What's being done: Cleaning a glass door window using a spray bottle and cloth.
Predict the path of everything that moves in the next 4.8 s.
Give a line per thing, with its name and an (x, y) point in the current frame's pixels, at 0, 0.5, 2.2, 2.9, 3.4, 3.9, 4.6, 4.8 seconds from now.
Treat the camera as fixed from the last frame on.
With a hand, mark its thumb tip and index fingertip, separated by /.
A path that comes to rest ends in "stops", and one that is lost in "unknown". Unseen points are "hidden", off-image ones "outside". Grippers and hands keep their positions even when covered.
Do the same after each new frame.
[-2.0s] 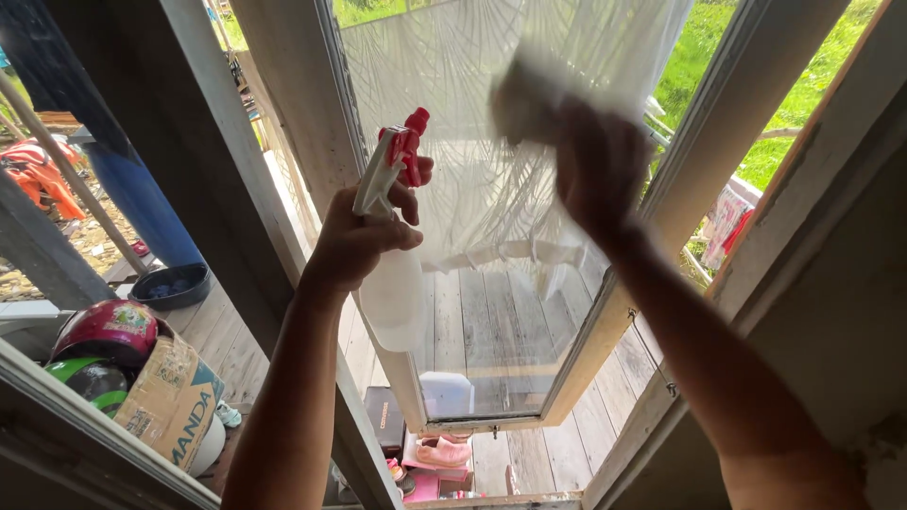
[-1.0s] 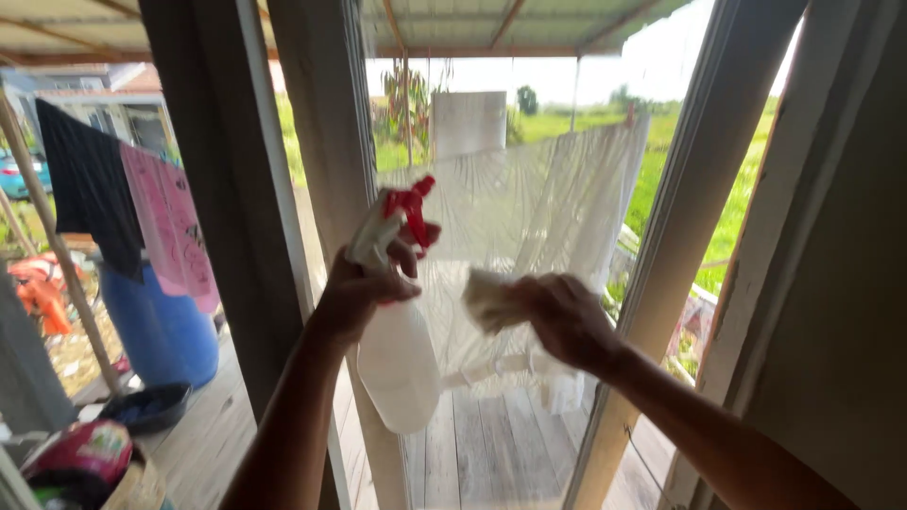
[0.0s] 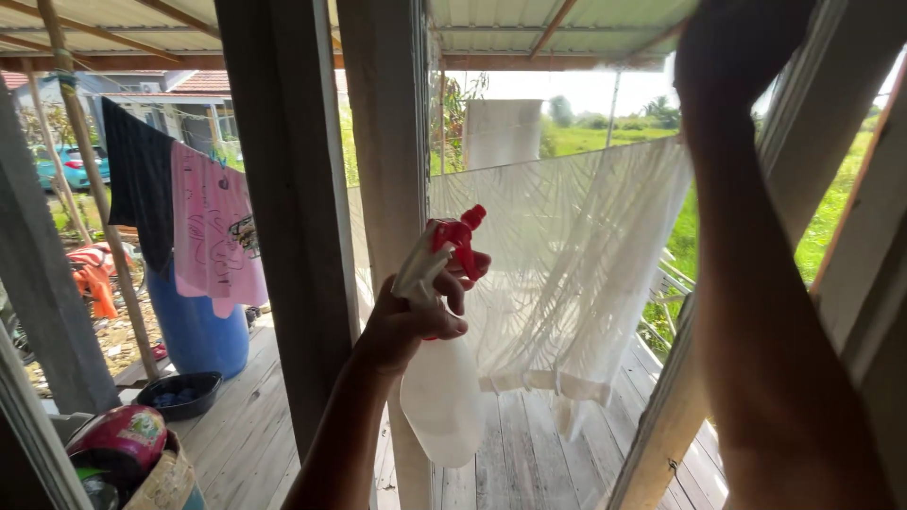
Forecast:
white spray bottle with red nozzle: (438, 354) (433, 370) (421, 373) (412, 354) (410, 346) stops
folded beige cloth: (517, 210) (491, 281) hidden (521, 437) (520, 437) (520, 437) (569, 266) (536, 436)
left hand: (454, 328)/(451, 240) (439, 344)/(442, 241) (459, 355)/(461, 339) (435, 325)/(428, 316) stops
right hand: (660, 40)/(675, 26) (509, 301)/(491, 272) unknown

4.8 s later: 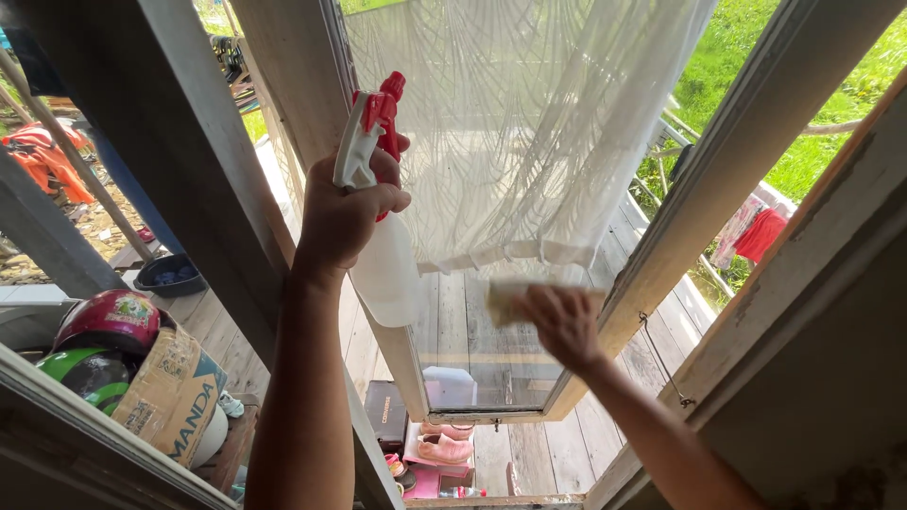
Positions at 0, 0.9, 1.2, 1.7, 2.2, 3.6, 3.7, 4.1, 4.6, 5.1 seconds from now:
white spray bottle with red nozzle: (380, 222) (380, 221) (386, 222) (383, 227) (388, 224) (449, 373) (455, 382) (452, 371) (446, 364) (445, 372)
folded beige cloth: (527, 303) (536, 236) (529, 240) (499, 195) (589, 52) (525, 348) (528, 337) (598, 51) (534, 329) (535, 87)
left hand: (400, 197)/(393, 189) (405, 193)/(397, 184) (409, 192)/(402, 180) (408, 197)/(397, 187) (411, 196)/(404, 181) (464, 360)/(459, 358) (470, 368)/(464, 365) (464, 359)/(459, 359) (455, 350)/(451, 349) (451, 359)/(451, 360)
right hand: (536, 303)/(522, 290) (544, 241)/(539, 237) (547, 246)/(545, 239) (515, 206)/(496, 195) (600, 96)/(607, 76) (533, 355)/(518, 344) (541, 343)/(528, 329) (625, 97)/(632, 62) (549, 328)/(535, 313) (558, 132)/(559, 98)

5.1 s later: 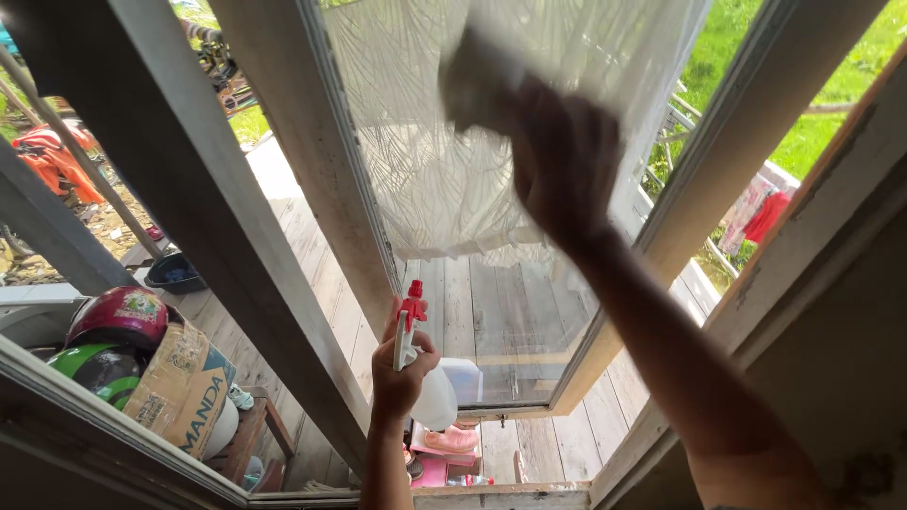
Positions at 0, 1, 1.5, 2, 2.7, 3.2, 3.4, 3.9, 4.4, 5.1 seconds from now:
white spray bottle with red nozzle: (425, 366) (476, 383) (476, 390) (494, 406) (501, 420) (500, 441) (497, 446) (484, 444) (449, 432) (451, 458)
folded beige cloth: (493, 85) (559, 177) (577, 214) (594, 120) (544, 299) (529, 371) (532, 398) (526, 400) (510, 271) (490, 408)
left hand: (431, 353)/(430, 354) (488, 381)/(484, 375) (493, 388)/(488, 383) (511, 405)/(504, 399) (514, 424)/(508, 418) (513, 444)/(508, 441) (512, 449)/(505, 445) (496, 445)/(492, 443) (460, 433)/(457, 432) (462, 462)/(457, 459)
right hand: (520, 129)/(516, 96) (581, 207)/(572, 188) (607, 224)/(602, 219) (604, 145)/(603, 124) (545, 303)/(534, 301) (529, 380)/(522, 376) (526, 407)/(520, 400) (529, 410)/(523, 404) (526, 281)/(517, 270) (492, 417)/(481, 403)

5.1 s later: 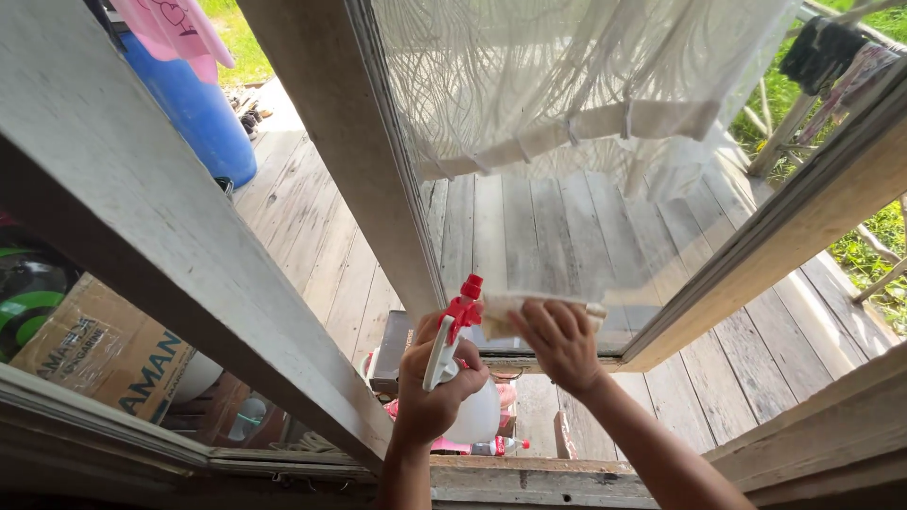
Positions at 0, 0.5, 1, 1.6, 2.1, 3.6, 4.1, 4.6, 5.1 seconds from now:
white spray bottle with red nozzle: (465, 368) (458, 366) (433, 354) (439, 367) (469, 382) (468, 280) (504, 227) (508, 191) (531, 173)
folded beige cloth: (524, 315) (525, 354) (513, 328) (494, 286) (513, 352) (611, 8) (599, 63) outside outside
left hand: (481, 375)/(474, 370) (471, 373)/(469, 368) (449, 358)/(443, 353) (453, 373)/(447, 368) (482, 380)/(478, 377) (502, 282)/(491, 271) (539, 234)/(526, 220) (539, 200)/(530, 186) (568, 177)/(563, 157)
right hand: (525, 328)/(512, 306) (538, 364)/(520, 346) unknown

